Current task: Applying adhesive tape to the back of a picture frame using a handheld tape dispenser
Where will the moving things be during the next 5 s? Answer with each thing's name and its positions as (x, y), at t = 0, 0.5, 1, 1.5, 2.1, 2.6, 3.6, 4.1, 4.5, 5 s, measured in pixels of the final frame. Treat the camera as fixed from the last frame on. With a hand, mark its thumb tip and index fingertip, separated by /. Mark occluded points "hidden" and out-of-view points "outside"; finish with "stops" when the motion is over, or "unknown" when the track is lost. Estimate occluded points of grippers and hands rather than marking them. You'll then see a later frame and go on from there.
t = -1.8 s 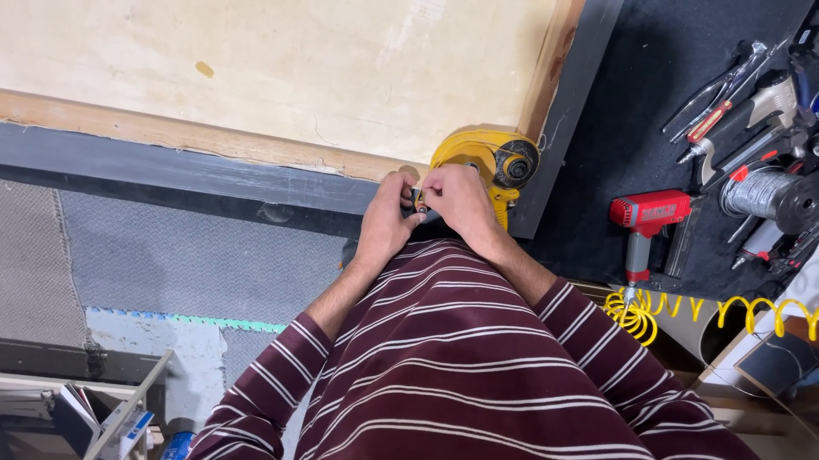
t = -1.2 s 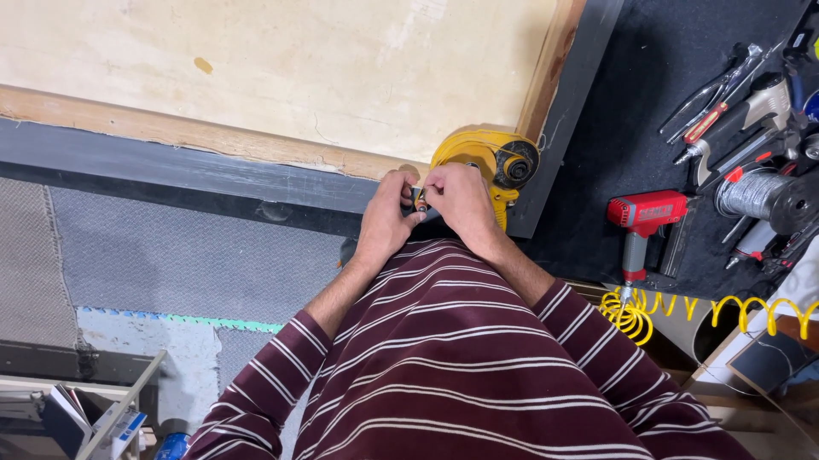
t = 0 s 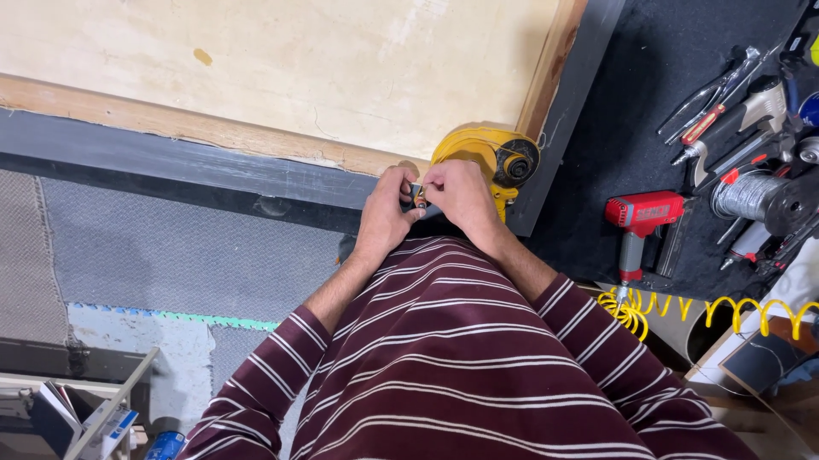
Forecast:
yellow tape dispenser: (485, 165) (482, 160) (484, 162) (486, 166) (479, 166) (474, 171) stops
small razor blade: (420, 185) (421, 188) (429, 188) (479, 196) (480, 196) (480, 198) (465, 196) stops
small scrap of adhesive tape: hidden hidden hidden hidden hidden hidden (415, 209) (406, 223) (403, 192) (395, 168)
left hand: (425, 215)/(415, 182) (427, 217)/(415, 184) (426, 214)/(418, 185) (419, 213)/(423, 202) (419, 200)/(417, 205) (421, 224)/(416, 222) (421, 227)/(416, 224) (394, 224)/(397, 228) (393, 189)/(396, 185) (417, 184)/(420, 169)
right hand: (426, 187)/(423, 189) (426, 187)/(421, 190) (435, 189)/(427, 186) (487, 199)/(483, 190) (491, 200)/(490, 194) (492, 201)/(488, 194) (475, 200)/(475, 193) stops

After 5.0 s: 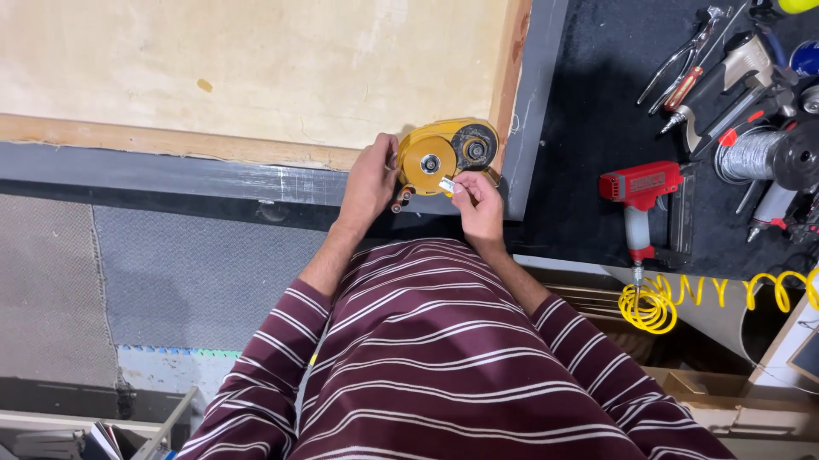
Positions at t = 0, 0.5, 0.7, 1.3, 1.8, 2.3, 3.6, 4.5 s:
small razor blade: (448, 185) (446, 190) (458, 187) (591, 126) stops
small scrap of adhesive tape: (370, 156) (360, 135) (342, 134) (388, 181) (533, 231) hidden hidden hidden
left hand: (395, 173)/(394, 156) (369, 141)/(364, 126) (351, 141)/(342, 129) (389, 180)/(395, 174) (543, 233)/(544, 230) (636, 277)/(646, 271) (457, 252)/(441, 248) (474, 235)/(438, 204)
right hand: (457, 186)/(454, 178) (456, 190)/(452, 172) (465, 183)/(460, 172) (576, 137)/(602, 113) (532, 240)/(536, 222) (785, 319)/(753, 331) (805, 344)/(802, 337) (478, 162)/(458, 145)

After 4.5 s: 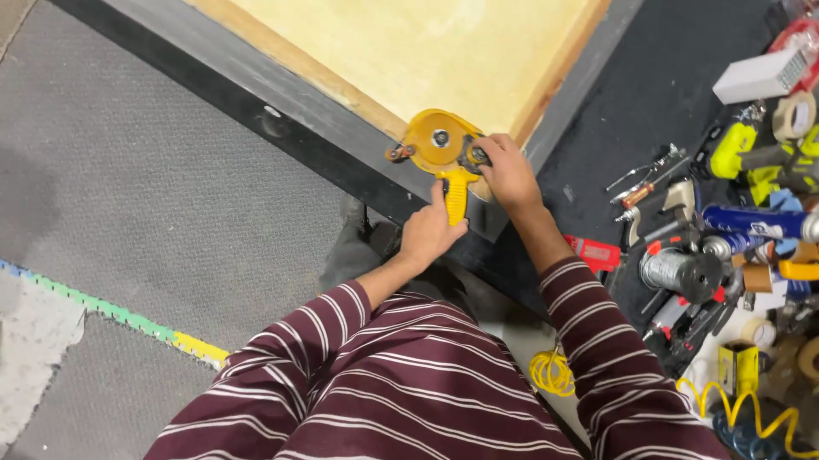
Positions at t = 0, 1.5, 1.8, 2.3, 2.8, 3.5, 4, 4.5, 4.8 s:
right hand: (483, 167)/(474, 144) (474, 168)/(485, 137) (466, 156)/(493, 154) (464, 159)/(488, 149) (463, 151)/(490, 152) (465, 160)/(490, 146) (473, 157)/(496, 149) (467, 150)/(494, 150) (464, 156)/(489, 144)

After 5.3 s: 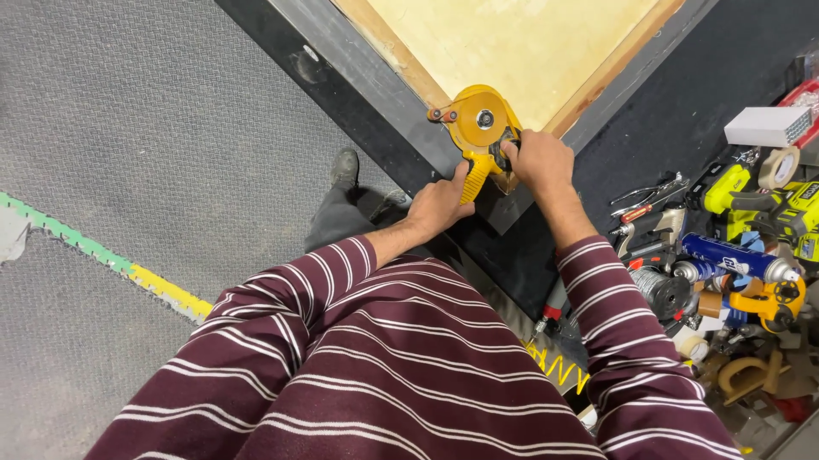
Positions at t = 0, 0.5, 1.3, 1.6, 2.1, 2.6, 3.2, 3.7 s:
yellow tape dispenser: (488, 133) (489, 131) (608, 190) (692, 109) (685, 79) (641, 113) (596, 157) (572, 193)
left hand: (477, 207)/(462, 160) (477, 206)/(464, 163) (545, 239)/(548, 208) (458, 145)/(440, 149) (347, 124)/(330, 141) (355, 120)/(340, 137) stops
right hand: (503, 143)/(523, 147) (503, 143)/(523, 154) (579, 186)/(572, 188) (651, 106)/(655, 120) (647, 80)/(649, 94) (598, 115)/(603, 125) (561, 154)/(566, 163) (539, 184)/(547, 194)

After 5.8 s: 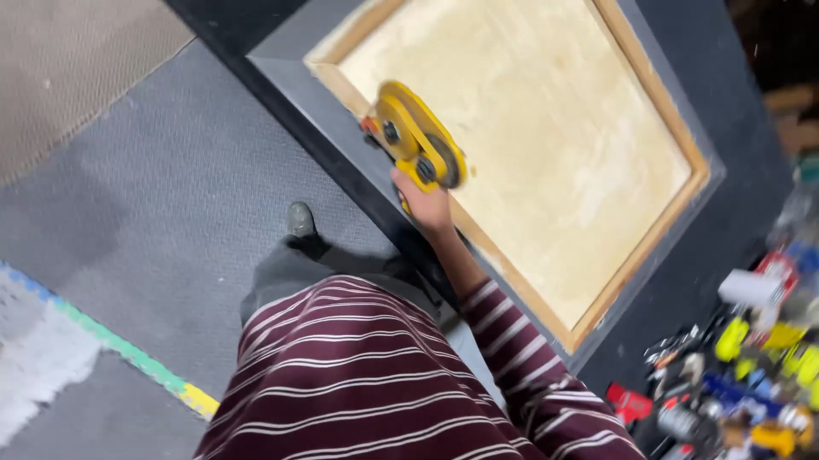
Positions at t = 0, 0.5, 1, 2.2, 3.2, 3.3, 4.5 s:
yellow tape dispenser: (416, 143) (306, 52) (321, 70) (419, 197) (503, 292) (512, 296) (574, 365)
right hand: (392, 170)/(400, 191) (291, 88)/(308, 73) (308, 101)/(327, 84) (401, 218)/(414, 211) (483, 308)/(495, 305) (492, 316)/(503, 311) (556, 383)/(564, 369)

